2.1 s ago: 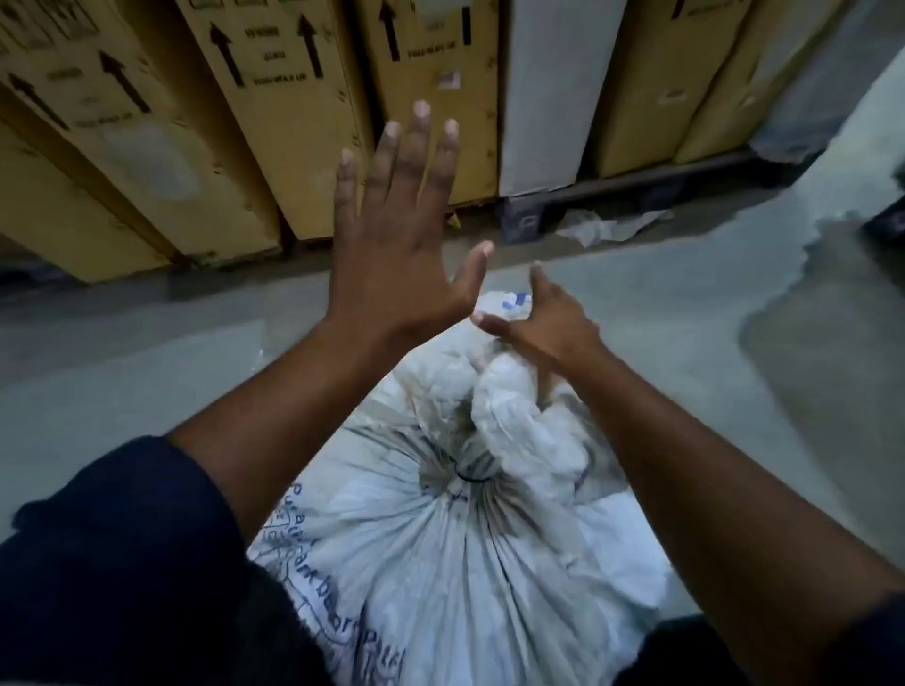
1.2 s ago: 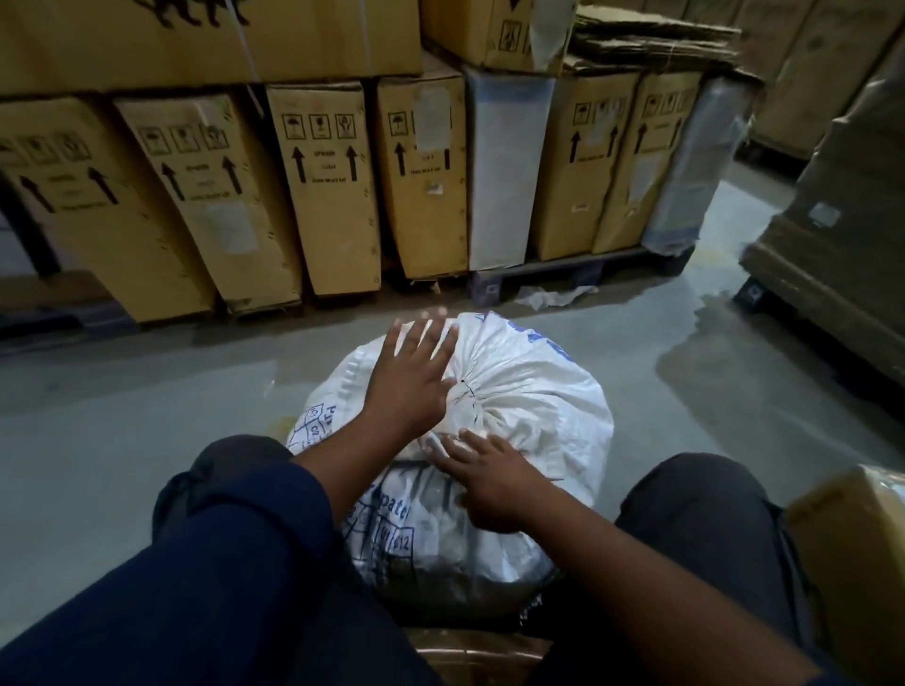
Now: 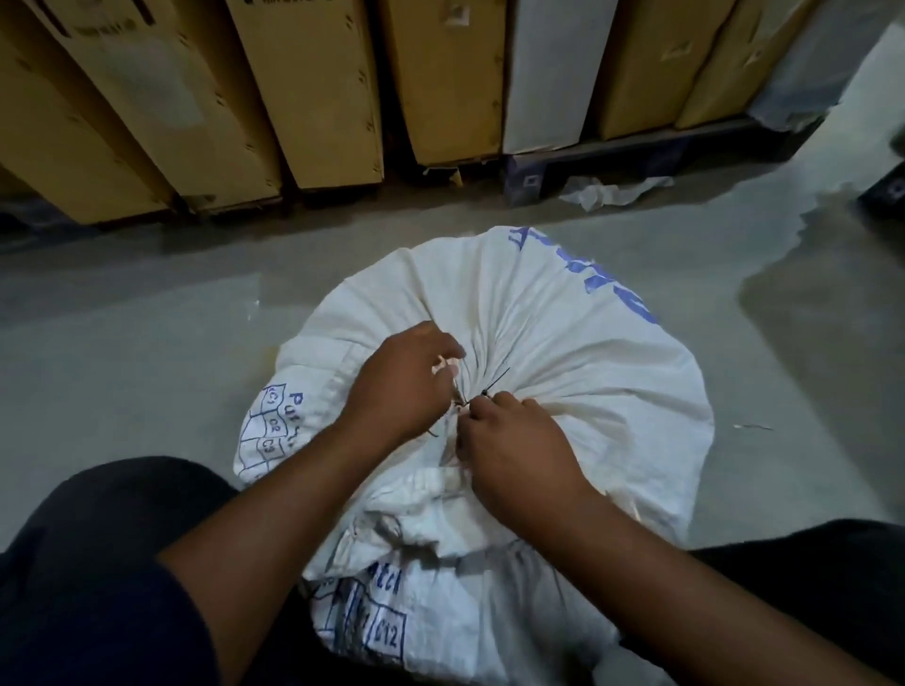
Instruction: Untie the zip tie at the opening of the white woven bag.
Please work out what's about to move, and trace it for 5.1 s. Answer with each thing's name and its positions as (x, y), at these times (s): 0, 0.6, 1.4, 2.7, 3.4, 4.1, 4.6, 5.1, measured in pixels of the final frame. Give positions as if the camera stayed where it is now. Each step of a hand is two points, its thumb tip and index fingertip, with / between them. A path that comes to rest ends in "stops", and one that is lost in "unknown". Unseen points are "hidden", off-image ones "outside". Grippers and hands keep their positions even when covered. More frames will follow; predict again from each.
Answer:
white woven bag: (478, 438) (473, 434) (470, 436) (473, 434) (470, 434) outside stops
black zip tie: (472, 399) (490, 387) (492, 383) (504, 376) (498, 362) (524, 312) outside hidden
left hand: (452, 368)/(462, 361) (481, 391)/(485, 383) (486, 385)/(493, 384) (486, 379)/(486, 372) (493, 359)/(495, 356) (522, 357)/(514, 343) (852, 337)/(838, 337) unknown
right hand: (479, 442)/(472, 440) (505, 375)/(498, 358) (497, 383)/(492, 386) (525, 370)/(513, 366) (496, 343)/(492, 333) (523, 320)/(529, 319) (867, 323)/(870, 346) unknown

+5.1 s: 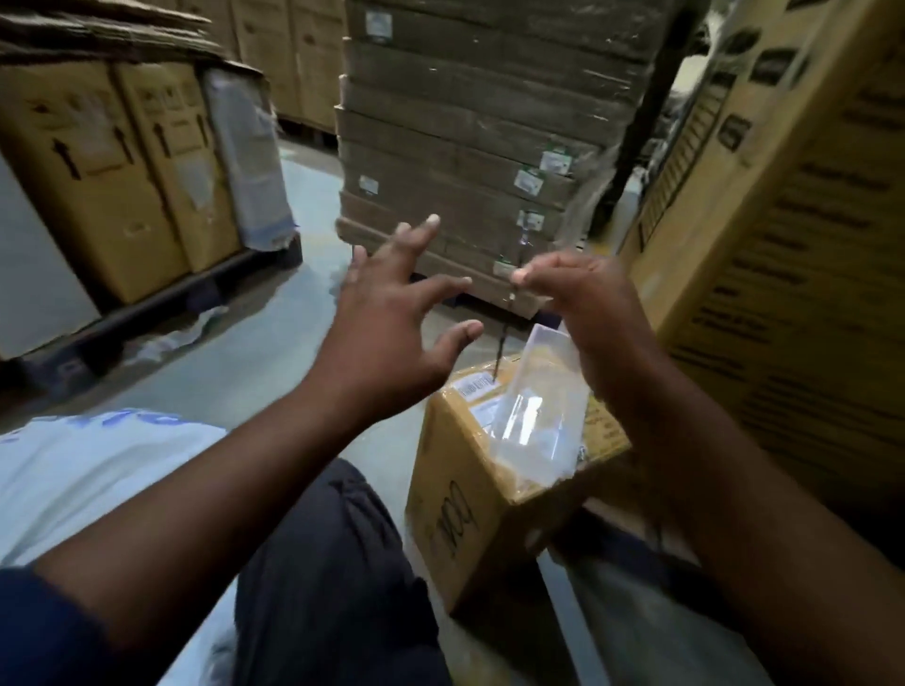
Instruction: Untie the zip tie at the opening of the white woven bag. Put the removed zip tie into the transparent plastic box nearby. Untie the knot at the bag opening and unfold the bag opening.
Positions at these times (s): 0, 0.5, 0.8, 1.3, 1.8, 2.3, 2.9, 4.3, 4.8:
white woven bag: (106, 509) (106, 509) (106, 509) (106, 509) (106, 509) (106, 509) outside outside outside
black zip tie: (506, 318) (584, 382) (558, 409) (558, 409) hidden hidden hidden hidden hidden
left hand: (481, 326)/(471, 285) (554, 374)/(538, 299) (549, 381)/(535, 307) (498, 354)/(477, 280) (271, 322)/(226, 241) outside outside outside outside
right hand: (513, 280)/(518, 282) (577, 360)/(579, 355) (563, 362)/(594, 344) (532, 341)/(577, 284) (305, 308)/(343, 224) outside outside outside (24, 560)/(27, 564)

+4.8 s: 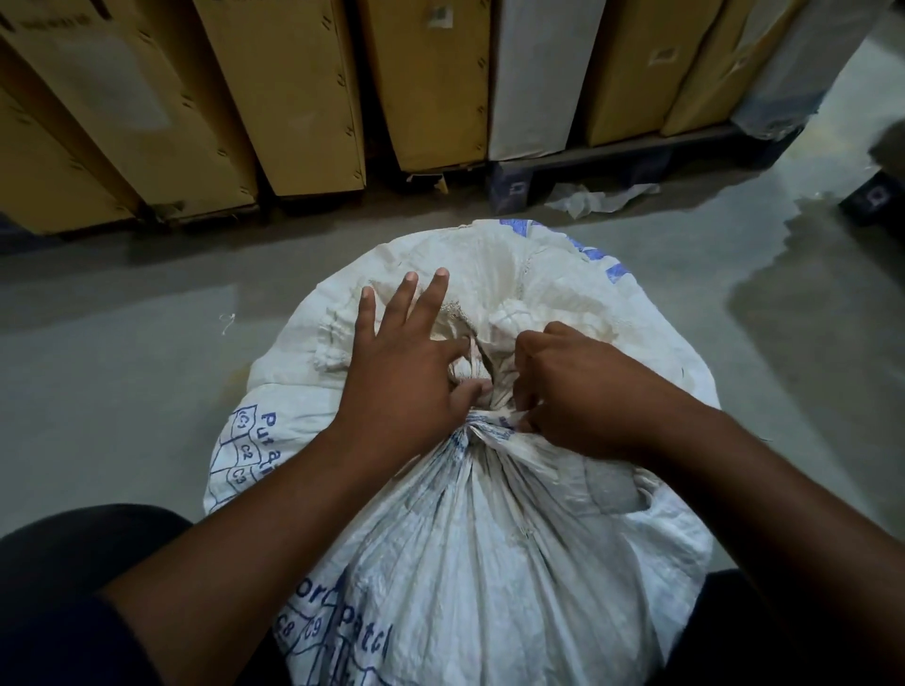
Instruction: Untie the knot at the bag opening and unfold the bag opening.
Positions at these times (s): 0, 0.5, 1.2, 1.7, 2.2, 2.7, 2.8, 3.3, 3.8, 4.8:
left hand: (490, 379)/(470, 346) (459, 341)/(456, 332) (465, 315)/(463, 298) (511, 372)/(516, 354) (467, 390)/(475, 380) (474, 413)/(479, 394) (476, 415)/(468, 394) (440, 416)/(426, 382) (481, 386)/(500, 365) (392, 507)/(426, 387)
right hand: (526, 413)/(521, 415) (537, 464)/(551, 454) (541, 344)/(539, 317) (438, 504)/(421, 488) (398, 510)/(424, 521) (478, 412)/(496, 402) (472, 429)/(495, 400) (473, 434)/(505, 397) (478, 397)/(482, 381) (521, 512)/(503, 387)

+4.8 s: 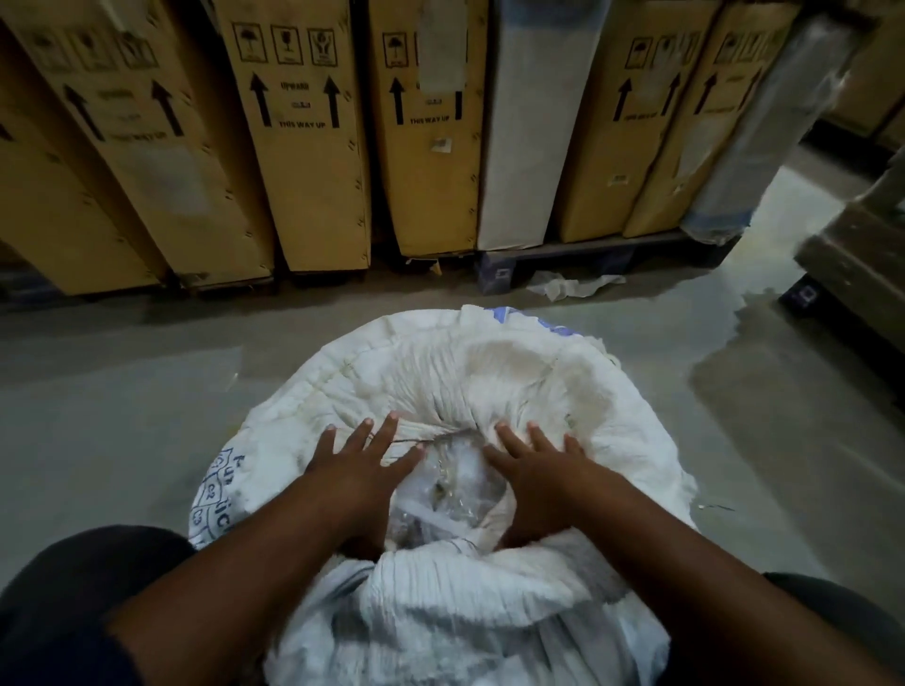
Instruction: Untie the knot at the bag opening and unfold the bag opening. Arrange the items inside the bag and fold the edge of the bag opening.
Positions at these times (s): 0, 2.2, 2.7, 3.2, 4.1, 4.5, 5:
white woven bag: (450, 495) (462, 587) (461, 511) (456, 495) (456, 487) (458, 484) (445, 538)
left hand: (384, 542)/(419, 435) (441, 542)/(442, 504) unknown
right hand: (498, 550)/(484, 439) (516, 624)/(492, 583) (570, 440)/(564, 349) (546, 413)/(536, 370) (507, 412)/(510, 366) (491, 393)/(503, 377) (478, 596)/(454, 465)

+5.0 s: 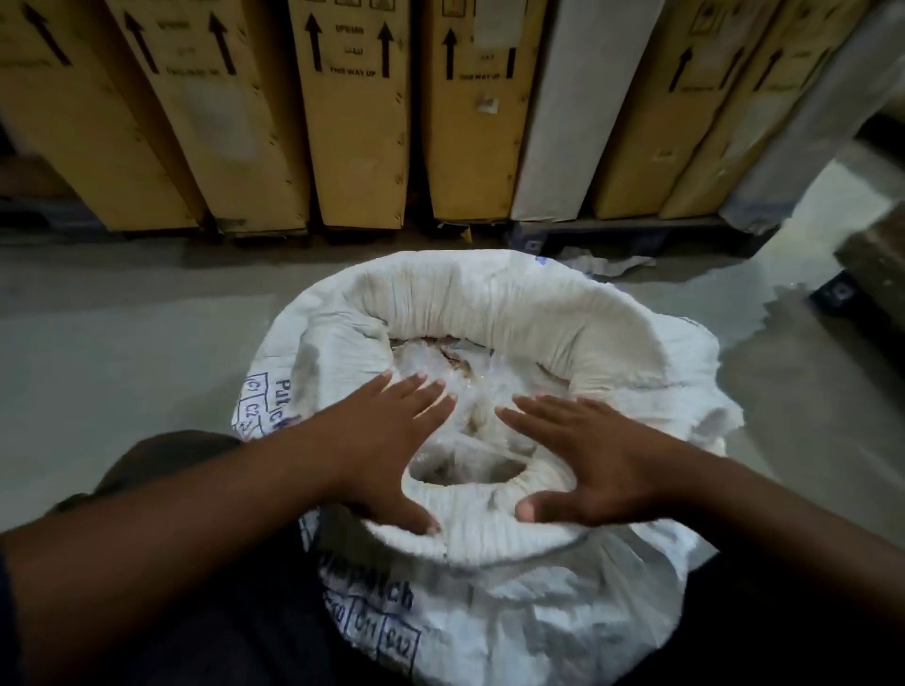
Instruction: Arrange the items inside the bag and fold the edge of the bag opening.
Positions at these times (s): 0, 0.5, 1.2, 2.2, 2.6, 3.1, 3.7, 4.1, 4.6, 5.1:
white woven bag: (488, 467) (494, 488) (496, 501) (525, 549) (501, 536) (505, 496) (502, 463) (506, 494) (514, 507) (507, 529)
left hand: (437, 525)/(454, 386) outside/(415, 495) (416, 502)/(404, 507) outside/(334, 620) (476, 542)/(498, 444) (356, 454)/(376, 319) (380, 379)/(391, 298) (433, 566)/(462, 476) outside/(419, 633) (494, 487)/(480, 463)
right hand: (522, 514)/(499, 404) outside/(540, 523) (526, 501)/(564, 523) outside/(592, 624) (540, 543)/(517, 482) (611, 420)/(623, 303) (595, 410)/(606, 341) (563, 600)/(539, 544) outside (538, 538)/(536, 532)

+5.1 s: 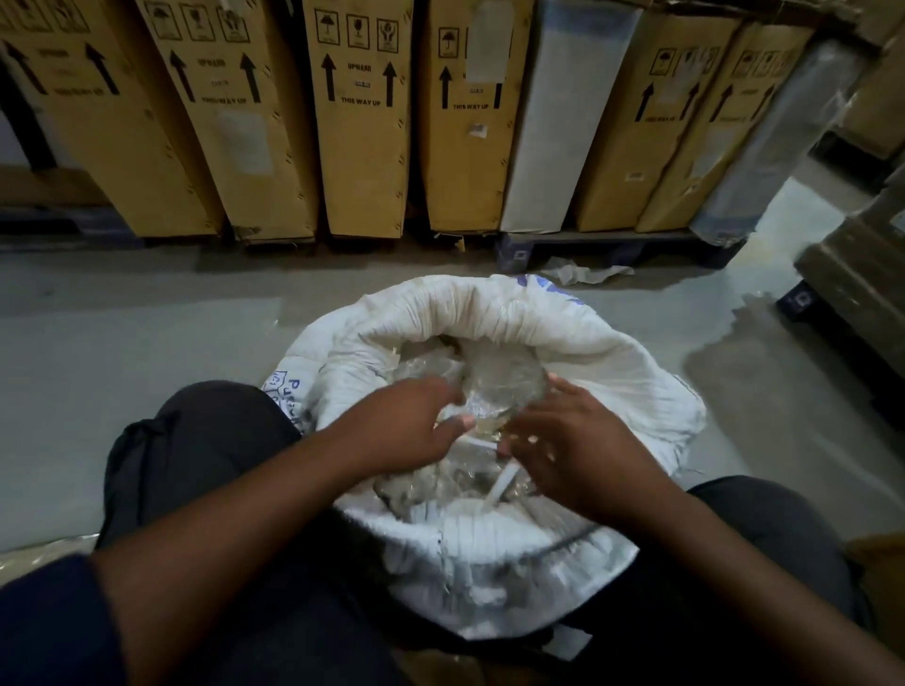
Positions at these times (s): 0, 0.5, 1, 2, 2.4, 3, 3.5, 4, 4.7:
white woven bag: (484, 446) (486, 442) (480, 443) (488, 410) (487, 424) (484, 443) (483, 436) (475, 436) (466, 422)
left hand: (473, 414)/(464, 404) (430, 446)/(410, 322) (436, 430)/(424, 320) (428, 526)/(460, 397) (489, 403)/(474, 309) (475, 399)/(484, 331) (452, 389)/(447, 307) (449, 374)/(433, 293) (445, 378)/(431, 298)
right hand: (505, 446)/(504, 445) (545, 443)/(586, 349) (522, 426)/(548, 338) (539, 510)/(514, 383) (489, 391)/(514, 311) (497, 397)/(499, 344) (518, 388)/(538, 321) (523, 382)/(547, 312) (519, 383)/(543, 311)

